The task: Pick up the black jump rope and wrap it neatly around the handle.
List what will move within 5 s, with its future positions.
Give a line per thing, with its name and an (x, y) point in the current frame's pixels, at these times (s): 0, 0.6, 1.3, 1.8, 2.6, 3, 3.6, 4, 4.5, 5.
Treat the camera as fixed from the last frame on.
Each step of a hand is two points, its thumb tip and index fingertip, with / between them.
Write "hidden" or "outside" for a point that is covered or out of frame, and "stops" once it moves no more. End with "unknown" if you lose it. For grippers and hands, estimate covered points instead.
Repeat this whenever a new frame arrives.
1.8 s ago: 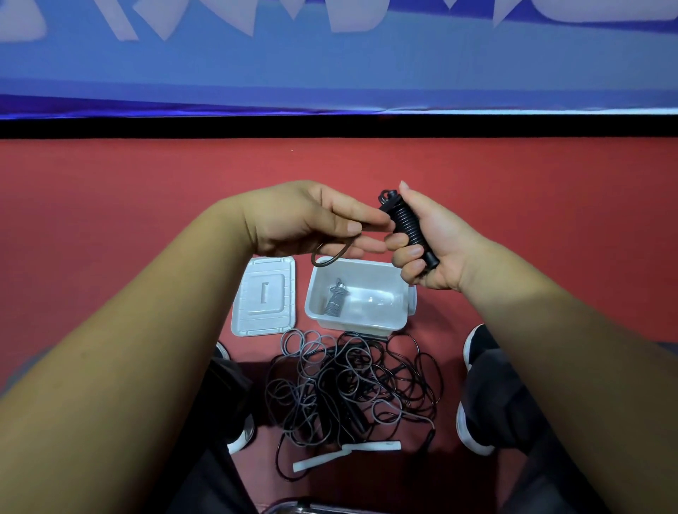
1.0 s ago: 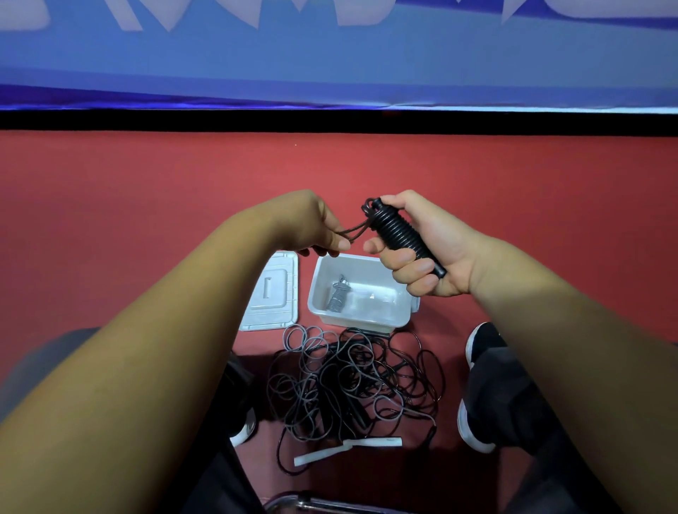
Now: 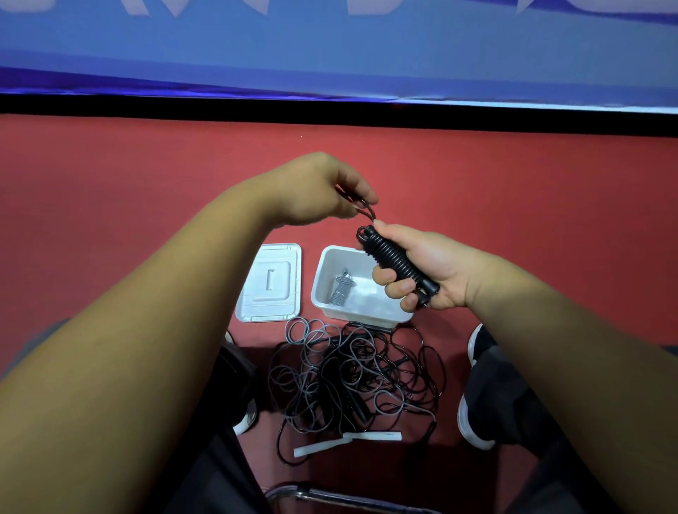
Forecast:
black jump rope: (394, 261) (406, 244) (393, 248) (398, 247) (398, 245) (386, 246) (390, 242) (395, 241) (398, 243) (397, 234)
left hand: (349, 212)/(371, 198) (379, 213)/(389, 195) (361, 200)/(366, 200) (373, 195)/(383, 190) (369, 199)/(380, 197) (359, 211)/(350, 203) (367, 220)/(363, 214) (370, 218)/(377, 209) (368, 221)/(377, 217) (370, 206)/(374, 200)
right hand: (372, 226)/(363, 254) (403, 188)/(385, 226) (392, 208)/(379, 225) (400, 209)/(383, 232) (398, 202)/(378, 224) (390, 207)/(384, 223) (394, 202)/(386, 212) (398, 204)/(384, 194) (397, 207)/(385, 207) (399, 196)/(380, 196)

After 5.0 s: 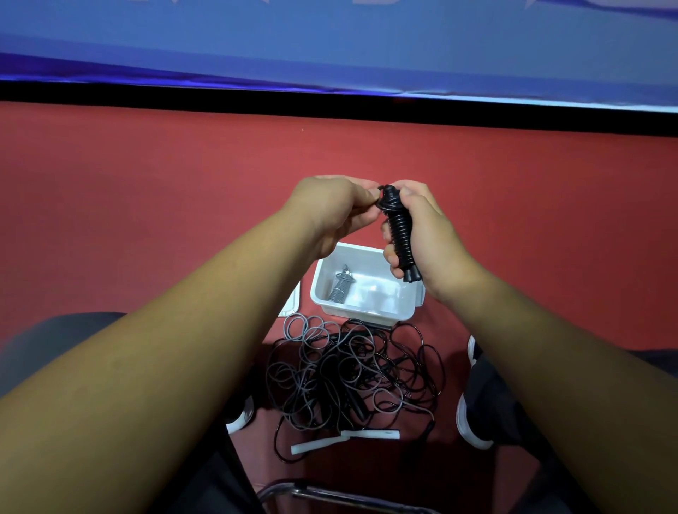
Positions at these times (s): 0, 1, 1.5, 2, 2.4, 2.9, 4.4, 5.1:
black jump rope: (400, 232) (402, 232) (403, 243) (417, 229) (423, 228) (417, 229) (383, 246) (360, 277)
left hand: (373, 203)/(378, 196) (384, 194)/(387, 198) (382, 198)/(376, 209) (383, 203)/(388, 189) (381, 201)/(391, 179) (378, 200)/(387, 192) (337, 201)/(341, 210) (315, 256)/(315, 266)
right hand: (403, 193)/(384, 192) (402, 192)/(378, 176) (394, 202)/(376, 226) (399, 199)/(396, 218) (402, 196)/(405, 227) (399, 192)/(393, 218) (374, 231)/(373, 235) (356, 270)/(359, 276)

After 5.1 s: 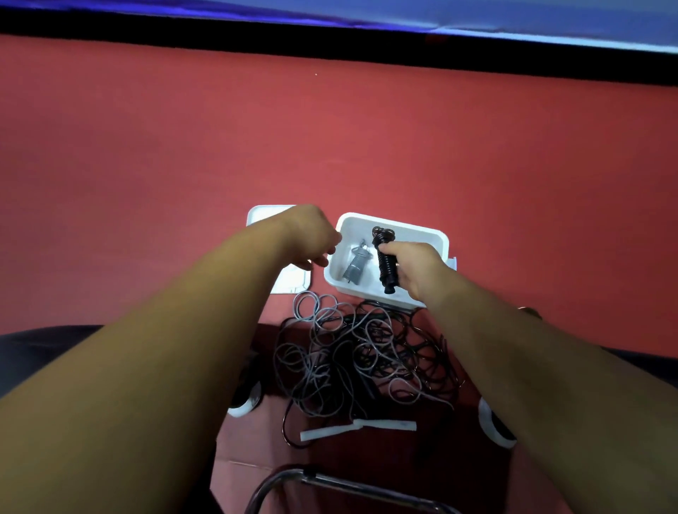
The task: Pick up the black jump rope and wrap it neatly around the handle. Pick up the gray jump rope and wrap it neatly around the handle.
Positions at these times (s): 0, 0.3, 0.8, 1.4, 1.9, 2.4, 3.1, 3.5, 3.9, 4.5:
black jump rope: (386, 260) (387, 287) stops
gray jump rope with black handles: (333, 335) (333, 335) (333, 335) (336, 333) (339, 329) (352, 261) hidden hidden hidden hidden
left hand: (334, 235)/(333, 247) (327, 250)/(327, 260) (321, 302)/(325, 305) (326, 329)/(333, 329) (340, 304)/(334, 305) (366, 108)/(362, 112) unknown
right hand: (381, 251)/(384, 257) (390, 258)/(381, 261) (375, 305)/(368, 316) (371, 330)/(361, 328) (367, 322)/(361, 303) (360, 268)/(333, 197) unknown

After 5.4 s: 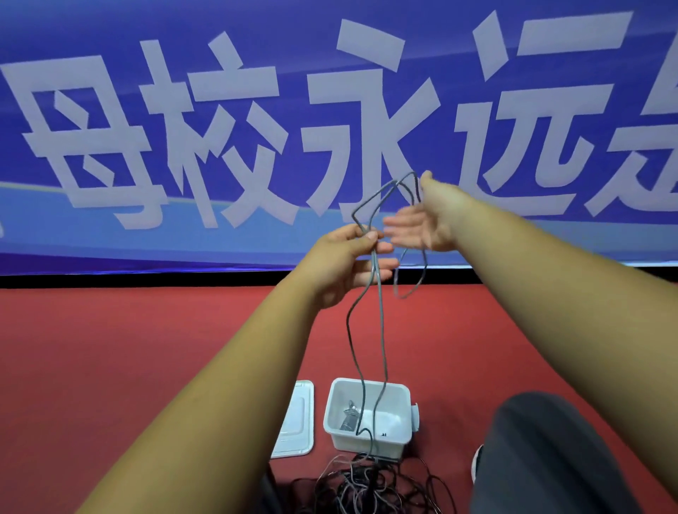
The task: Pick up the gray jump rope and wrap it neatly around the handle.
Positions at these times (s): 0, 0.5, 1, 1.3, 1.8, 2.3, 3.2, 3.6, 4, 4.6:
gray jump rope with black handles: (374, 270) (326, 301) (329, 317) (340, 341) (349, 362) (371, 356) (375, 362) (382, 366) (384, 370) (369, 365)
left hand: (376, 237)/(380, 239) (314, 221)/(323, 226) (299, 219)/(310, 221) (286, 246)/(300, 253) (341, 319)/(366, 366) (372, 354)/(376, 370) (383, 347)/(373, 350) (364, 344)/(365, 342) (351, 315)/(350, 320) (327, 316)/(332, 316)
right hand: (423, 175)/(394, 220) (352, 280)/(324, 313) (328, 326)/(329, 327) (339, 338)/(337, 344) (367, 313)/(363, 313) (408, 306)/(401, 310) (371, 331)/(370, 334) (391, 320)/(390, 322) (388, 349)/(391, 355) (356, 348)/(355, 348)

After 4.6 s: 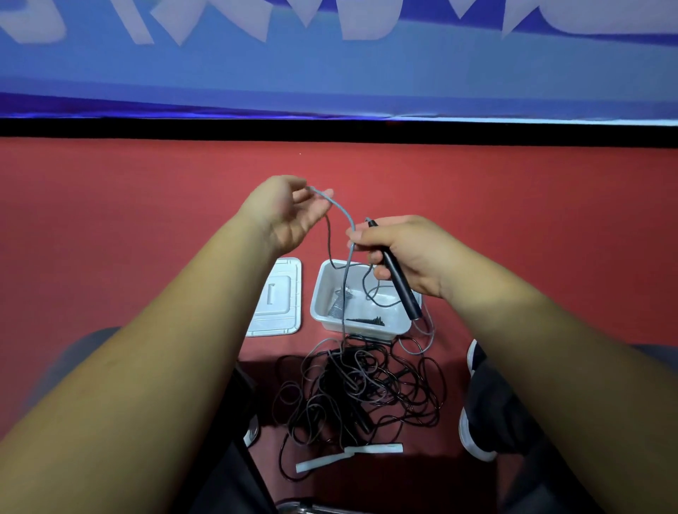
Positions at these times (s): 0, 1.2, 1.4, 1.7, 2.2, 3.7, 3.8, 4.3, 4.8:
gray jump rope with black handles: (371, 265) (382, 263) (377, 263) (387, 262) (402, 246) (383, 266) (383, 265) (376, 273) (378, 280)
left hand: (308, 188)/(317, 189) (320, 205)/(336, 202) (341, 245)/(360, 247) (361, 273)/(364, 272) (359, 234)/(351, 246) (361, 233)/(352, 210) (361, 233)/(351, 209) (349, 215)/(339, 204) (324, 205)/(330, 209)
right hand: (352, 242)/(350, 241) (378, 237)/(370, 242) (384, 215)/(378, 217) (414, 205)/(409, 205) (432, 212)/(427, 209) (371, 235)/(369, 239) (372, 231)/(368, 239) (379, 250)/(378, 262) (400, 230)/(398, 240)

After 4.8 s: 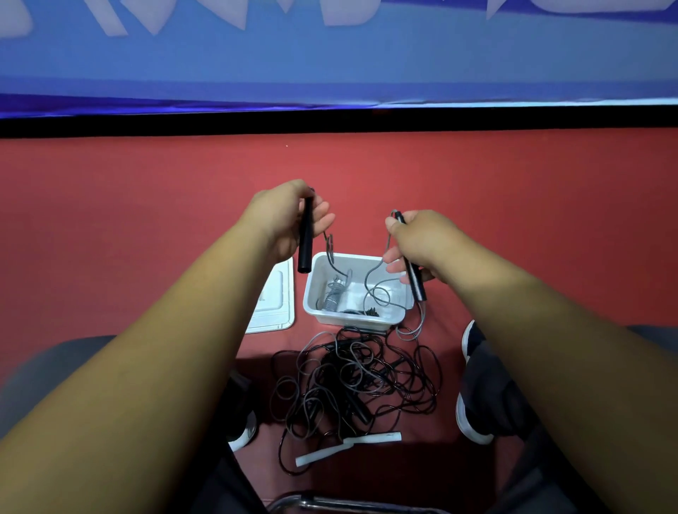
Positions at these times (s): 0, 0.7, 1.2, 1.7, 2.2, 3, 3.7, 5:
gray jump rope with black handles: (369, 270) (365, 259) (368, 254) (369, 249) (370, 234) (360, 227) (359, 238) (423, 202)
left hand: (310, 197)/(316, 200) (346, 211)/(348, 215) (331, 227)/(351, 215) (336, 205)/(331, 211) (345, 198)/(347, 193) (339, 181)/(339, 186) (349, 180)/(343, 190) (384, 235)/(367, 192)
right hand: (389, 219)/(388, 229) (348, 236)/(351, 233) (350, 246)/(344, 237) (357, 250)/(352, 246) (354, 233)/(346, 236) (360, 179)/(334, 223) (330, 240)/(331, 232) (413, 171)/(413, 178)

